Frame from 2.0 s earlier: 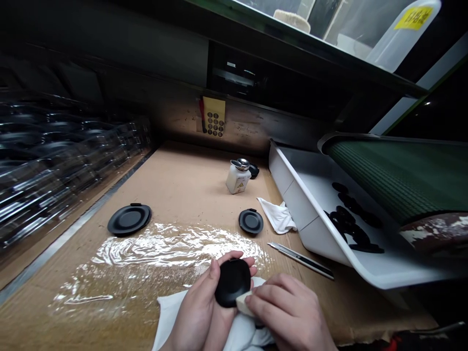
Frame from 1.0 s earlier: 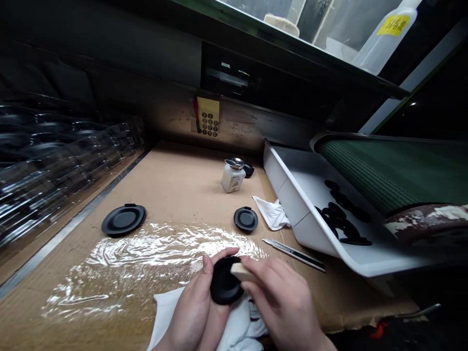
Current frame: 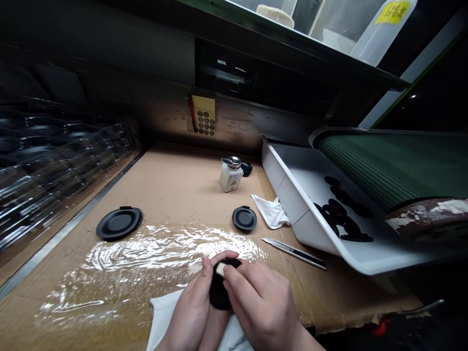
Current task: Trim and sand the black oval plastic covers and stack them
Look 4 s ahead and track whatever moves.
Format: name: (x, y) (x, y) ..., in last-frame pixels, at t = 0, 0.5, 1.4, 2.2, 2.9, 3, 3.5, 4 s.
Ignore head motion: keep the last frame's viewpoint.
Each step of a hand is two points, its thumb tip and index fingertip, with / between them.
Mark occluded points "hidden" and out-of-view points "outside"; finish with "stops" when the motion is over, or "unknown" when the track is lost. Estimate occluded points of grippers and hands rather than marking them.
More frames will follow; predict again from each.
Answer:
black oval plastic cover: (224, 285) (223, 281) (216, 278) stops
cream half-round sanding sponge: (223, 270) (255, 248) hidden (275, 273) stops
silver and black utility knife: (295, 253) (295, 253) (250, 265) (224, 277) (225, 276) (225, 276) stops
left hand: (211, 255)/(233, 253) (208, 255)/(230, 248) (202, 257)/(214, 249) (202, 256)/(215, 243) stops
right hand: (232, 282)/(224, 269) (264, 251)/(257, 240) (257, 273)/(252, 253) (230, 286)/(225, 266) (232, 285)/(226, 265) (232, 285)/(226, 265) (231, 287)/(226, 266) (232, 290)/(225, 270)

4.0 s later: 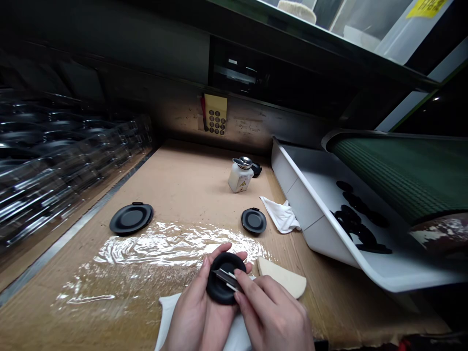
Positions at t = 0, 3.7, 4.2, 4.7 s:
black oval plastic cover: hidden (239, 282) (235, 292) (235, 281)
cream half-round sanding sponge: (282, 278) (282, 278) (270, 277) (251, 309)
silver and black utility knife: (235, 284) (311, 269) stops
right hand: (243, 295)/(236, 273) (229, 304)/(247, 268) (280, 290)/(270, 265) (250, 303)/(240, 296)

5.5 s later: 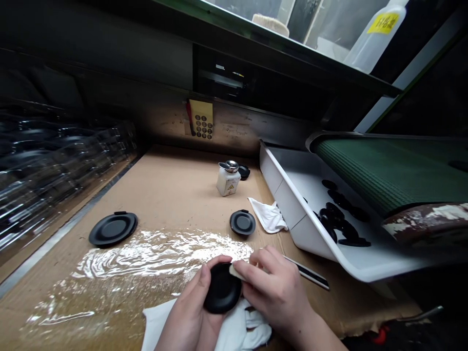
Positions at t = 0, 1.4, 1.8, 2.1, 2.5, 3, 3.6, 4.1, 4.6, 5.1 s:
black oval plastic cover: (222, 288) (222, 289) (218, 286) (219, 287) (219, 291) (222, 292) (214, 298) (222, 295) (221, 290) (217, 287)
cream half-round sanding sponge: (238, 270) (225, 315) (203, 297) (201, 304) (229, 282) (234, 294) (207, 258) (232, 280) (235, 286) (213, 286)
left hand: (209, 261)/(226, 257) (209, 264)/(229, 262) (204, 262)/(227, 262) (204, 263)/(228, 261) (203, 263)/(226, 261) (208, 263)/(230, 264) (209, 262)/(226, 258) (209, 261)/(237, 260) (200, 260)/(229, 255) (198, 263)/(226, 261)
right hand: (249, 276)/(236, 269) (235, 317)/(225, 313) (220, 295)/(208, 288) (219, 306)/(207, 299) (243, 294)/(235, 272) (246, 299)/(236, 287) (221, 263)/(214, 248) (245, 284)/(233, 282) (247, 291)/(237, 273) (221, 304)/(213, 288)

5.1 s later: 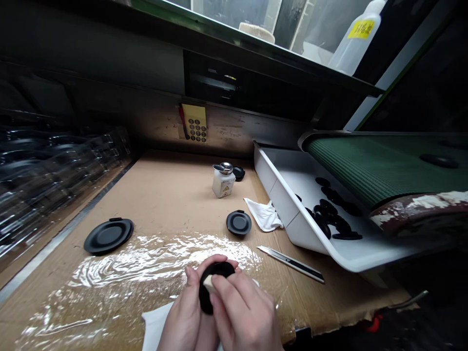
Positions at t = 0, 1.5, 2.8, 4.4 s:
cream half-round sanding sponge: (210, 283) (221, 306) (253, 251) (266, 277)
silver and black utility knife: (292, 263) (292, 263) (292, 263) (313, 292)
left hand: (196, 263)/(223, 260) (208, 265)/(229, 260) (218, 267)/(226, 257) unknown
right hand: (220, 302)/(211, 287) (231, 315)/(227, 301) (261, 257)/(252, 248) (290, 294)/(283, 304)

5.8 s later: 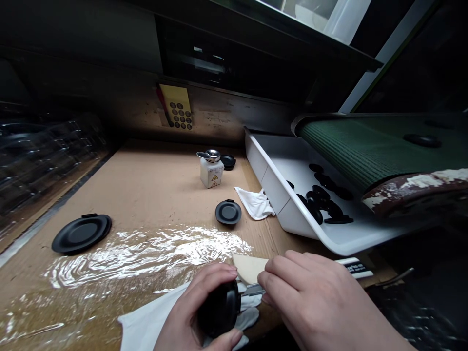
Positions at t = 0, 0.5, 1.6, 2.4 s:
black oval plastic cover: (219, 307) (220, 307) (215, 308) (193, 287)
silver and black utility knife: (303, 279) (302, 283) (262, 282) (270, 245)
left hand: (238, 329)/(237, 279) (241, 327)/(239, 279) (235, 330)/(224, 286) (163, 268)/(198, 254)
right hand: (278, 284)/(279, 303) (272, 287)/(272, 307) (243, 295)/(246, 302) (265, 247)/(258, 245)

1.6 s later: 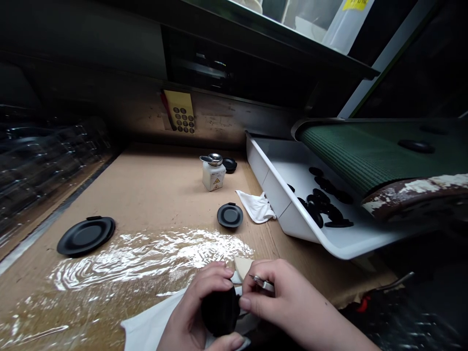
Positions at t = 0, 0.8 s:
black oval plastic cover: (220, 310) (198, 289)
silver and black utility knife: (265, 285) (272, 249)
left hand: (239, 332)/(228, 288) (168, 270)/(202, 256)
right hand: (247, 298)/(250, 304) (268, 250)/(260, 248)

